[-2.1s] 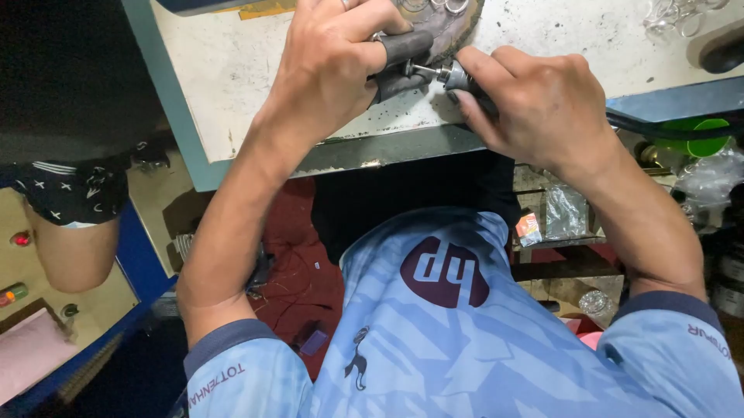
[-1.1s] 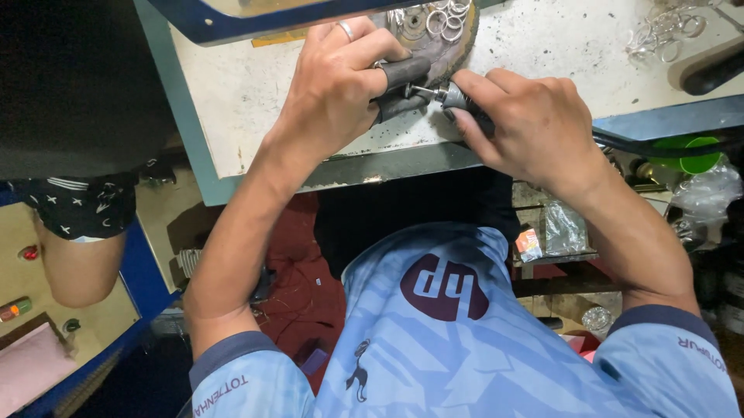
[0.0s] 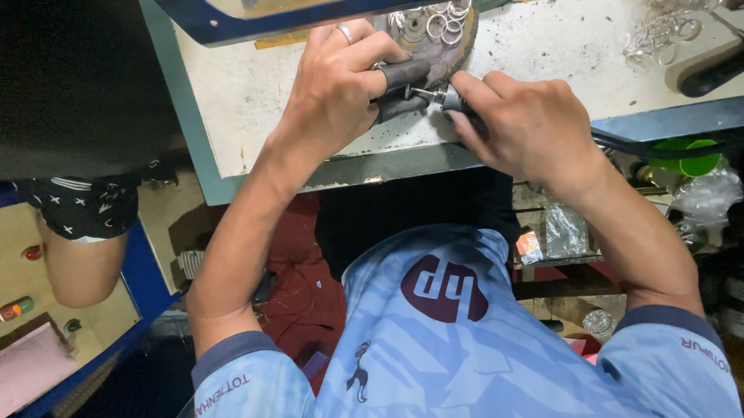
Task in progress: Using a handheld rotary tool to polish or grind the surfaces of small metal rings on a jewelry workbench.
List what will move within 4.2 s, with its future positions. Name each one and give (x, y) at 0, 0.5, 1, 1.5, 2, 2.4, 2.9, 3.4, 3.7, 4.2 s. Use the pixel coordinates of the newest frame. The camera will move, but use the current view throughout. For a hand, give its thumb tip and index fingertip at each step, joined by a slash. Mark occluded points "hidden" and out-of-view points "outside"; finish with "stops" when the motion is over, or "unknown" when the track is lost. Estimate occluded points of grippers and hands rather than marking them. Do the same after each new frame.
left hand: (383, 80)/(381, 87) (398, 83)/(390, 79) (364, 77)/(373, 90) (379, 75)/(382, 83) (375, 74)/(378, 86) (389, 72)/(385, 83) (380, 72)/(375, 86) (385, 72)/(372, 90) (377, 69)/(366, 92) (380, 67)/(369, 92)

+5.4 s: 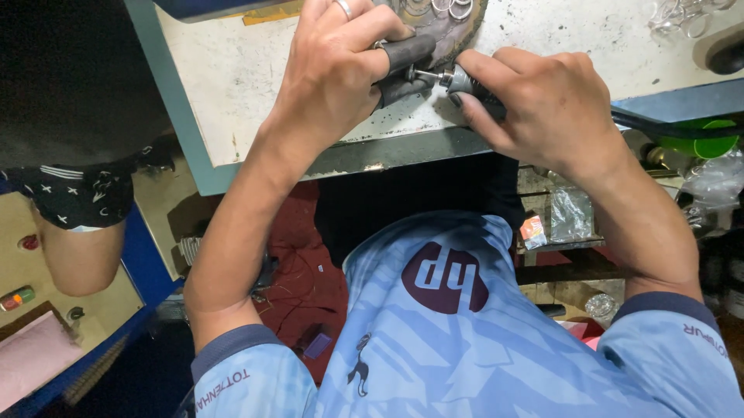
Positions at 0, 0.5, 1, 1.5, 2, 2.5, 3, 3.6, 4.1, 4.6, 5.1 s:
handheld rotary tool: (465, 81) (463, 82) (512, 76) (464, 83) (462, 81) (463, 80) (500, 77) (462, 82) stops
left hand: (384, 52)/(372, 74) (373, 54)/(371, 73) (389, 68)/(383, 70) (393, 62)/(378, 70) (391, 63)/(385, 62) (389, 62)/(384, 66) (396, 66)/(388, 66) (386, 63)/(383, 62) (384, 60)/(385, 65) stops
right hand: (462, 97)/(468, 60) (462, 97)/(473, 63) (507, 89)/(515, 55) (463, 95)/(474, 62) (461, 95)/(474, 61) (463, 95)/(473, 60) (496, 90)/(505, 60) (461, 98)/(475, 64) (461, 96)/(472, 60) (465, 101)/(475, 66) (465, 96)/(472, 59)

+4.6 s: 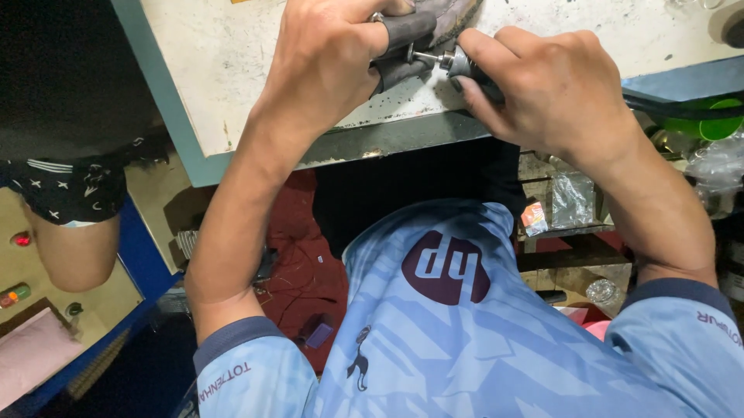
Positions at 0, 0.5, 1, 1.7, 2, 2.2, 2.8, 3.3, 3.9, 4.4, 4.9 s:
handheld rotary tool: (464, 64) (468, 60) (467, 58) (467, 63) (465, 61) (463, 60) (467, 60) (469, 61) (465, 59) (510, 59) (521, 57)
left hand: (381, 41)/(380, 49) (377, 42)/(379, 47) (372, 43)/(375, 50) (374, 40)/(373, 51) (369, 42)/(378, 47) (370, 41)/(381, 44) (364, 37)/(389, 30) (364, 37)/(391, 29) (372, 38)/(383, 44) (368, 47)/(362, 62) (336, 63)/(333, 59)
right hand: (467, 81)/(478, 44) (467, 76)/(475, 36) (467, 74)/(474, 34) (468, 78)/(474, 41) (466, 77)/(478, 41) (464, 75)/(476, 38) (469, 75)/(476, 39) (470, 75)/(477, 39) (466, 76)/(477, 38) (505, 72)/(513, 35) (514, 66)/(519, 36)

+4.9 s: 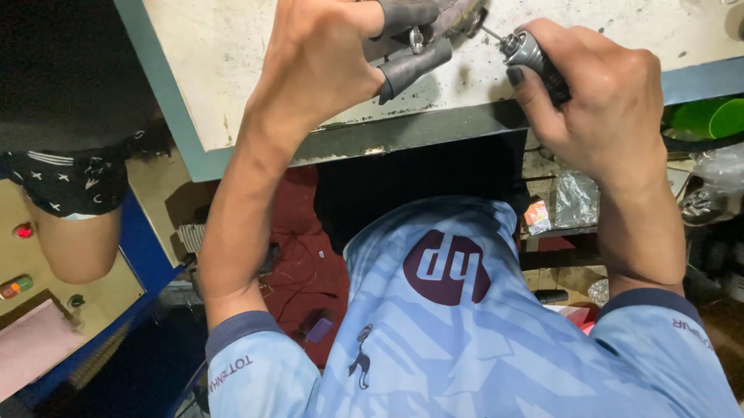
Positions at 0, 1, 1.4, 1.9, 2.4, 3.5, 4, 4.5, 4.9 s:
handheld rotary tool: (529, 55) (529, 62) (527, 63) (528, 60) outside outside outside (520, 43) (516, 29)
small silver ring with ornate top: (416, 39) (338, 81) (333, 94) (373, 107) (413, 52) (414, 55) (415, 58) (441, 77) (410, 73)
left hand: (339, 58)/(335, 54) (317, 106)/(349, 106) (312, 103)/(372, 82) (381, 117)/(381, 93) (349, 48)/(355, 77) (350, 69)/(360, 78) (409, 35)/(373, 74) (462, 61)/(428, 58) (441, 30)/(427, 31)
right hand: (522, 64)/(527, 33) (521, 71)/(525, 42) (521, 73)/(526, 42) (520, 71)/(528, 37) (571, 10)/outside outside (552, 4)/outside (480, 56)/(496, 44) (466, 45)/(491, 30)

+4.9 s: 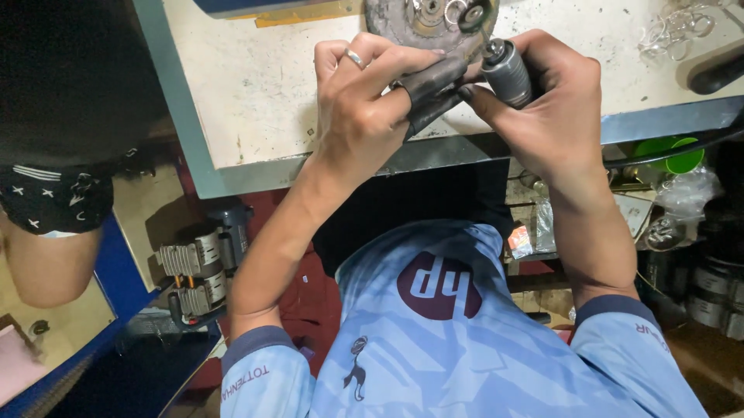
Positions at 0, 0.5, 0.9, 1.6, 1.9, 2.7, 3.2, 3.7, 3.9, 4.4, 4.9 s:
handheld rotary tool: (507, 73) (486, 84) (468, 96) (486, 101) (486, 101) (400, 104) (388, 114) (448, 82) (470, 64) (468, 70) (490, 81)
small silver ring with ornate top: (417, 105) (384, 101) (360, 97) (352, 108) (349, 112) hidden hidden (406, 86) (420, 71) (424, 77) (429, 83)
left hand: (445, 70)/(434, 71) (398, 83)/(382, 100) (368, 128)/(316, 126) (318, 117)/(320, 144) (304, 139)/(309, 165) (340, 180)/(341, 201) (366, 164)/(346, 202) (359, 153)/(359, 173) (400, 117)/(382, 133) (394, 91)/(401, 95) (389, 94)/(391, 104)
right hand: (463, 84)/(486, 73) (459, 76)/(486, 68) (457, 97)/(465, 80) (473, 102)/(482, 89) (477, 103)/(483, 91) (394, 120)/(401, 92) (380, 128)/(380, 114) (430, 82)/(447, 68) (440, 63)/(463, 57) (436, 71)/(462, 63) (472, 82)/(487, 74)

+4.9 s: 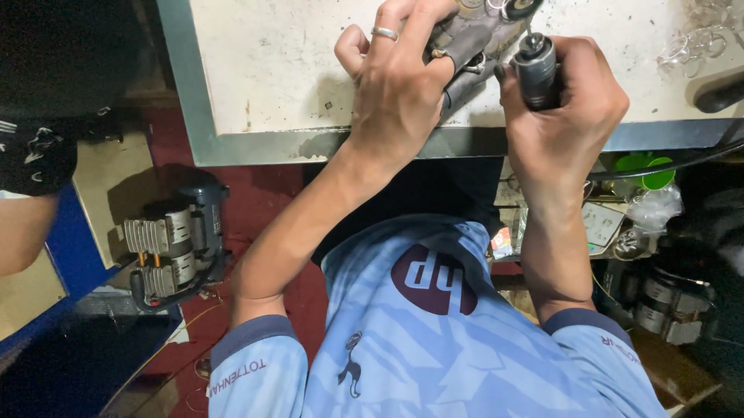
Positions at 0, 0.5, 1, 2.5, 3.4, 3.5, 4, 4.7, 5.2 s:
handheld rotary tool: (536, 71) (512, 64) (505, 61) (597, 32) (507, 82) stops
small silver ring with ornate top: (474, 65) (473, 65) (467, 56) (473, 58) (488, 60) (490, 61) (495, 58) (479, 60) (480, 57)
left hand: (420, 75)/(424, 84) (405, 80)/(431, 71) (408, 63)/(438, 55) (414, 42)/(420, 58) (480, 55)/(469, 48) (485, 48)/(492, 42) (493, 43)/(475, 60) (448, 39)/(450, 60) (442, 31)/(464, 43)
right hand: (516, 70)/(536, 63) (485, 66)/(520, 50) (480, 57)/(512, 48) (590, 30)/(607, 21) (496, 94)/(522, 64) (498, 94)/(522, 64) stops

